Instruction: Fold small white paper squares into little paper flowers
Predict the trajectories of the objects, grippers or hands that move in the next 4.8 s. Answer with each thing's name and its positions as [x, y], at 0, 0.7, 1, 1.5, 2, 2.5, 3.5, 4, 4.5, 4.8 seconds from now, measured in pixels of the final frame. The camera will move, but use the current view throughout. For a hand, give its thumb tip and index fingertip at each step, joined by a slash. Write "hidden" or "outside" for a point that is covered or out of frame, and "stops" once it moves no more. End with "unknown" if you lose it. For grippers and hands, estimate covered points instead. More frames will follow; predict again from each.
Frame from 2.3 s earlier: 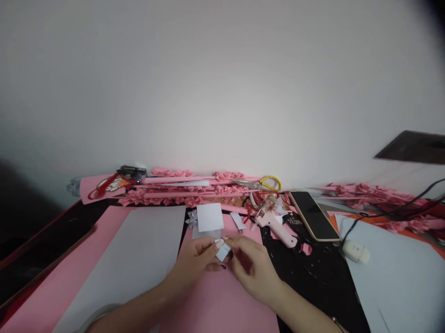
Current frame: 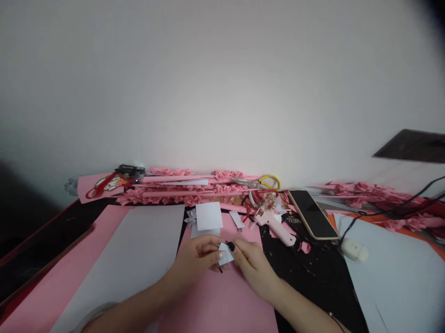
left hand: [227, 252]/[228, 247] [222, 248]/[224, 241] [220, 247]/[223, 245] [220, 249]/[225, 247] [218, 249]/[226, 244] [216, 253]/[225, 243] [218, 243]/[216, 266] [224, 248]/[224, 278] [226, 254]/[220, 281] [226, 256]/[219, 280]
right hand: [230, 247]/[234, 266] [229, 250]/[233, 267] [231, 248]/[234, 262] [230, 253]/[228, 264] [230, 253]/[227, 263] [231, 255]/[224, 262] [233, 248]/[233, 261] [229, 252]/[233, 268] stops

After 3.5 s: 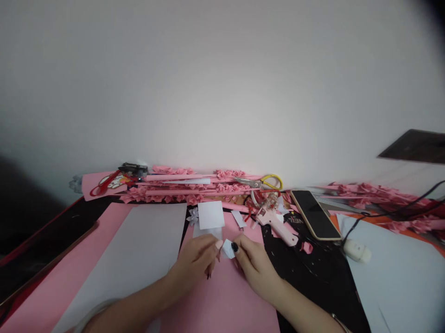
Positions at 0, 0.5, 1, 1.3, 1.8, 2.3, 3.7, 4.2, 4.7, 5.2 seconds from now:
small folded white paper piece: [228, 249] [226, 258] [226, 259] [226, 259] [226, 258] [227, 258] [230, 252] [229, 253] [229, 252] [225, 244]
left hand: [221, 242]/[218, 264] [226, 247]/[226, 276] [229, 253]/[223, 279] [229, 255]/[222, 279] [228, 252]/[221, 277] [227, 252]/[220, 277] [226, 248]/[222, 273] [228, 254]/[221, 273] [229, 254]/[227, 273] [226, 243]/[227, 256]
right hand: [235, 247]/[236, 260] [231, 251]/[236, 266] [230, 251]/[236, 267] [231, 251]/[236, 267] [231, 252]/[236, 267] [232, 251]/[235, 267] [226, 261]/[227, 267] [232, 250]/[233, 268] [233, 247]/[241, 267] [236, 246]/[237, 239]

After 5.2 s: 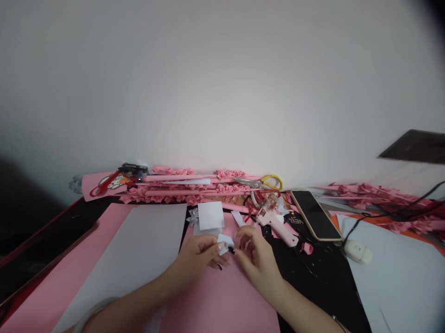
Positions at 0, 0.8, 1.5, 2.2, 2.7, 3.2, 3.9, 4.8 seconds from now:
small folded white paper piece: [225, 244] [226, 247] [227, 250] [225, 257] [225, 257] [224, 253] [225, 253] [226, 247]
left hand: [226, 244]/[227, 256] [227, 247]/[231, 259] [228, 251]/[232, 261] [230, 260]/[229, 262] [229, 258]/[228, 261] [229, 250]/[226, 254] [229, 250]/[228, 258] [227, 247]/[230, 252]
right hand: [236, 246]/[237, 239] [234, 249]/[235, 254] [235, 241]/[239, 248] [232, 250]/[237, 259] [234, 249]/[238, 257] [230, 246]/[234, 253] [234, 246]/[236, 257] [233, 246]/[238, 251]

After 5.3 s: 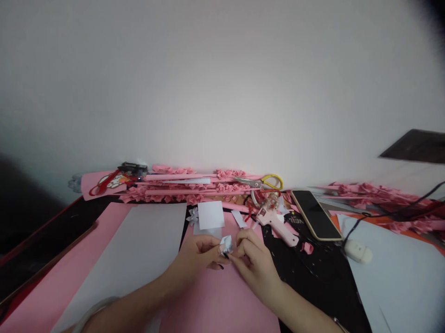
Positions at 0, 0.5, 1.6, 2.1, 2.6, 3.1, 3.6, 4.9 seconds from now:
small folded white paper piece: [226, 245] [226, 245] [224, 241] [226, 247] [228, 247] [223, 253] [222, 257] [221, 253]
left hand: [228, 245]/[229, 253] [228, 246]/[229, 254] [227, 244]/[228, 245] [231, 252]/[232, 242] [231, 257]/[232, 258] [227, 257]/[227, 262] [230, 263]/[222, 261] [212, 231]/[209, 243]
right hand: [233, 253]/[240, 263] [231, 254]/[234, 261] [239, 248]/[233, 250] [233, 249]/[236, 263] [239, 244]/[239, 255] [235, 242]/[242, 258] [230, 253]/[242, 271] [236, 249]/[239, 263]

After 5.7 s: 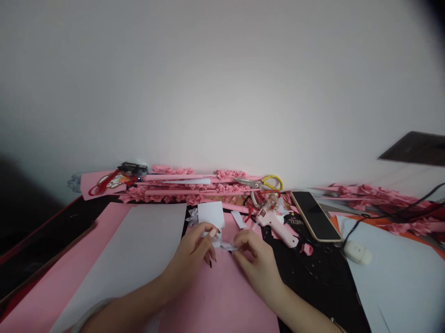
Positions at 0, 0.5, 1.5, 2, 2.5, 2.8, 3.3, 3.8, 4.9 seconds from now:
small folded white paper piece: [227, 247] [223, 246] [225, 249] [225, 252] [226, 256] [225, 255] [225, 256] [228, 262] [227, 255]
left hand: [215, 232]/[220, 236] [226, 244]/[226, 234] [227, 250]/[232, 237] [228, 251]/[233, 240] [230, 257]/[236, 246] [229, 255]/[234, 248] [228, 255]/[230, 248] [231, 258]/[230, 257] [229, 248]/[230, 251]
right hand: [236, 248]/[235, 249] [237, 247]/[229, 247] [232, 249]/[230, 249] [233, 245]/[238, 253] [230, 245]/[237, 253] [230, 245]/[237, 253] [229, 244]/[237, 251] [231, 239]/[239, 250] [233, 242]/[239, 258]

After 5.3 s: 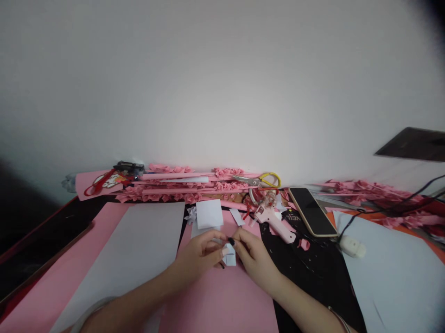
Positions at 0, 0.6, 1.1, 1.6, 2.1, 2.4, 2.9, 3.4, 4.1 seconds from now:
small folded white paper piece: [229, 254] [225, 248] [225, 248] [223, 243] [223, 242] [223, 240] [223, 245] [226, 245] [221, 247]
left hand: [229, 250]/[229, 245] [226, 244]/[224, 250] [226, 244]/[225, 249] [226, 241]/[224, 248] [226, 244]/[224, 247] [226, 243]/[223, 243] [227, 248]/[224, 238] [232, 257]/[232, 251] [226, 249]/[224, 254]
right hand: [234, 240]/[237, 252] [231, 244]/[235, 248] [230, 244]/[236, 250] [228, 251]/[233, 257] [228, 250]/[230, 253] [234, 241]/[237, 252] [233, 246]/[236, 260] [236, 240]/[238, 250] [235, 248]/[226, 243]

